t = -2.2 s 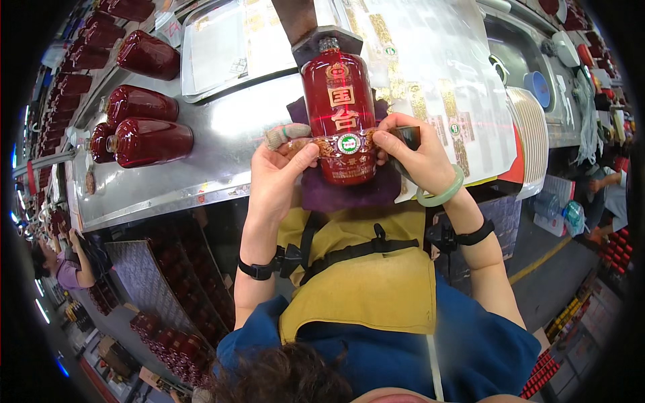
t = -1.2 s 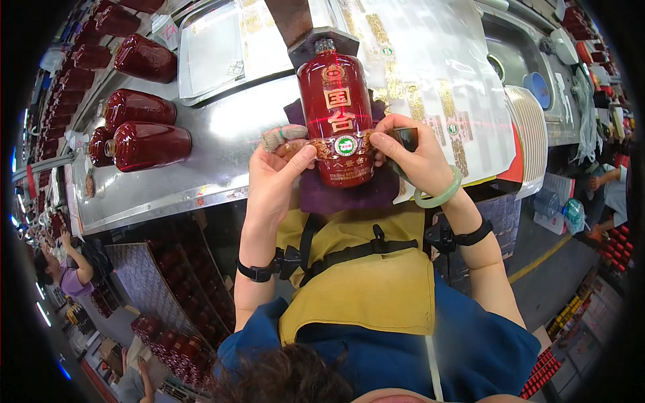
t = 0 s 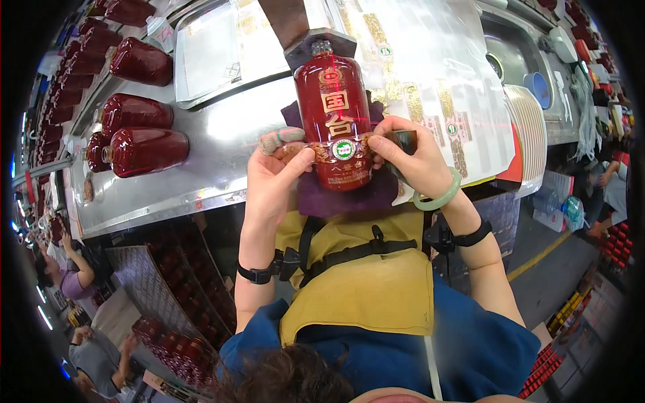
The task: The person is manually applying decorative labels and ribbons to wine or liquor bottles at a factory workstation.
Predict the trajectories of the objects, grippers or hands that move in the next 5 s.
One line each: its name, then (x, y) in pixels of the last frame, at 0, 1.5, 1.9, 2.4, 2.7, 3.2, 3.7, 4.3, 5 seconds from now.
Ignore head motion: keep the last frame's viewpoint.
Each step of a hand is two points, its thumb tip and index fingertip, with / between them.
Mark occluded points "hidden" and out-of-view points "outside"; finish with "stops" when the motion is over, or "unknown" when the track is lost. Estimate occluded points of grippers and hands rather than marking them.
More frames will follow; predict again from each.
dark green scraper: (402, 143) (406, 143) (407, 143) (401, 144) (404, 145) (399, 146) (399, 140) (381, 152) (393, 145)
left hand: (308, 154)/(300, 133) (311, 148)/(299, 125) (311, 152)/(275, 124) (343, 174)/(323, 140) (337, 177)/(318, 144) (329, 178)/(324, 146) (324, 181)/(319, 146) (328, 180)/(310, 144) (288, 154)/(297, 105)
right hand: (370, 140)/(370, 143) (373, 142)/(378, 142) (373, 143)/(377, 141) (371, 145)/(372, 144) (369, 148)/(371, 150) (367, 146)/(371, 150) (370, 142)/(376, 145) (385, 138)/(384, 126) (354, 156)/(366, 110)

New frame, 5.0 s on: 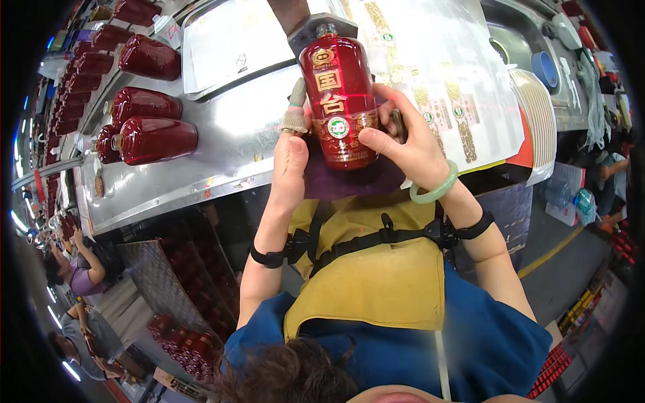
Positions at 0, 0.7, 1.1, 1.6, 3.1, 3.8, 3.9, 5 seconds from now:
dark green scraper: (398, 125) (399, 124) (400, 150) (393, 156) (398, 126) (367, 148) (365, 159) (393, 132)
left hand: (291, 134)/(301, 90) (340, 140)/(308, 90) (344, 140)/(303, 80) (344, 140)/(303, 85) (350, 140)/(312, 83) (345, 169)/(299, 123) (345, 167)/(299, 119) (326, 127)/(298, 98)
right hand: (358, 136)/(370, 92) (360, 148)/(373, 90) (399, 138)/(402, 120) (392, 146)/(396, 132) (397, 120)/(400, 93) (381, 196)/(359, 184) (378, 198)/(356, 188) (399, 118)/(394, 99)

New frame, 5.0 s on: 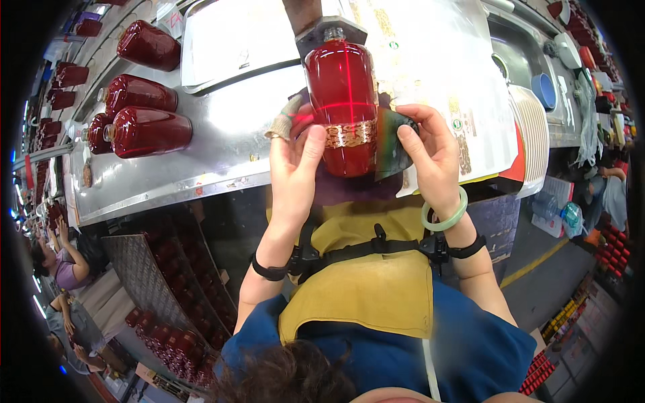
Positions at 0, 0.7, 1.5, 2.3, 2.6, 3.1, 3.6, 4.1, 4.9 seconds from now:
gold label strip with green emblem: (349, 134) (347, 138) (350, 137) (345, 137) (366, 134) (355, 136) (346, 129) stops
dark green scraper: (394, 142) (386, 145) (384, 146) (371, 147) (400, 114) (360, 141) (323, 166) (331, 147) (350, 191)
left hand: (327, 133)/(300, 100) (326, 132)/(303, 91) (330, 127)/(310, 90) (324, 132)/(305, 90) (369, 179)/(359, 125) (360, 165)/(296, 110) (354, 162)/(299, 113) (353, 162)/(311, 108) (353, 166)/(318, 109)
right hand: (401, 129)/(398, 109) (390, 132)/(387, 113) (386, 134)/(384, 115) (372, 134)/(373, 117) (408, 102)/(400, 78) (358, 117)/(342, 93) (350, 163)/(338, 157) (362, 161)/(346, 161) (376, 190)/(366, 188)

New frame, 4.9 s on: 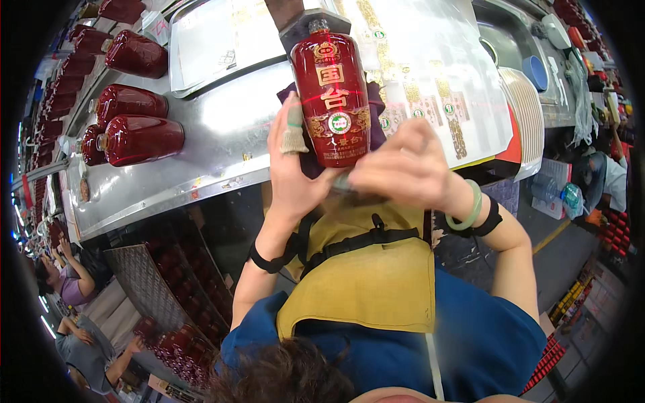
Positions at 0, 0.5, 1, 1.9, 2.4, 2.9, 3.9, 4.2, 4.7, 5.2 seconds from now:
red liquor bottle with gold characters: (332, 98) (329, 99) (318, 102) (320, 90) (322, 96) (321, 95) (319, 97) (318, 96) (320, 94) (315, 92)
gold label strip with green emblem: (339, 123) (336, 123) (323, 125) (327, 119) (315, 123) (315, 122) (316, 122) (315, 121) (330, 117) (307, 119)
dark green scraper: (344, 182) (379, 141) (368, 136) (397, 123) (353, 172) (358, 137) hidden hidden hidden hidden
left hand: (346, 158)/(307, 103) (335, 171)/(320, 143) (332, 167)/(319, 142) (346, 155)/(358, 131) (318, 159)/(316, 135) (314, 157)/(309, 134) (316, 161)/(302, 133) (318, 163)/(299, 135) (328, 150)/(293, 105) (327, 148)/(290, 99)
right hand: (371, 179)/(360, 178) (392, 158)/(382, 152) (388, 145)/(381, 142) (395, 133)/(406, 119) (370, 182)/(364, 179) (377, 152)/(371, 140) (353, 198)/(339, 187) (338, 198)/(331, 188) (346, 181)/(341, 172) (357, 157)/(347, 143)

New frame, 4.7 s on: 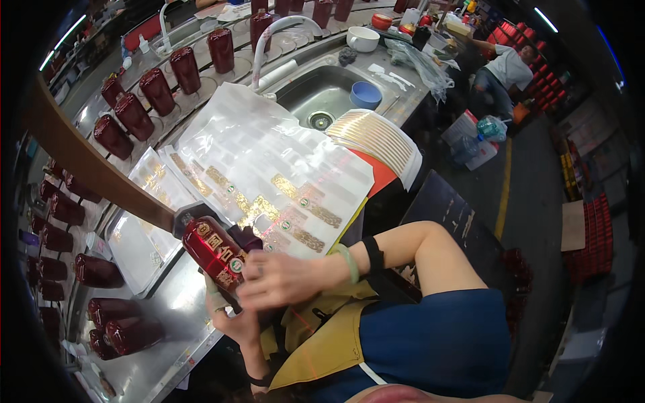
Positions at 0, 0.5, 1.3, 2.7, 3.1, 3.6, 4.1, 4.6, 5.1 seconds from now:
gold label strip with green emblem: (235, 266) (223, 276) (223, 275) (236, 267) (234, 269) (234, 270) (238, 265) (232, 272) (234, 269)
dark green scraper: hidden hidden hidden (217, 254) (206, 233) (213, 233) (219, 234) (238, 270) (258, 303)
left hand: (249, 288)/(208, 273) (249, 286)/(205, 270) (256, 285)/(205, 268) (261, 280)/(206, 272) (261, 279)/(198, 276) (261, 283)/(199, 278) (257, 285)/(208, 269) stops
right hand: (262, 302)/(253, 298) (254, 284)/(239, 281) (253, 272)/(236, 272) (233, 259)/(218, 254) (226, 239)/(213, 236) (253, 285)/(243, 287) (233, 250)/(223, 246) (232, 273)/(221, 278) (275, 293)/(261, 295)

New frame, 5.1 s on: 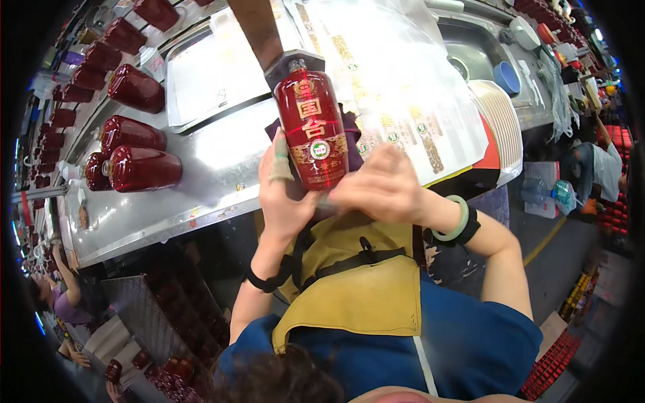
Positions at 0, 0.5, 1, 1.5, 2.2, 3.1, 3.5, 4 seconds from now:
red liquor bottle with gold characters: (312, 128) (313, 131) (300, 118) (335, 129) stops
gold label strip with green emblem: (319, 149) (319, 150) (330, 152) (343, 154) stops
dark green scraper: (328, 201) (368, 162) (354, 156) (384, 136) (380, 142) (381, 168) (422, 164) (403, 163)
left hand: (321, 182)/(287, 138) (312, 187)/(307, 173) (331, 183)/(338, 161) (102, 324)/(101, 318) (93, 370)/(96, 371) (64, 235)/(66, 215) outside (318, 26)/(339, 23)
right hand: (350, 201)/(340, 196) (370, 150)/(377, 127) (365, 143)/(363, 125) (390, 122)/(380, 104) (388, 127)/(377, 112) (386, 160)/(383, 145) (417, 161)/(419, 140) (400, 158)/(400, 139)

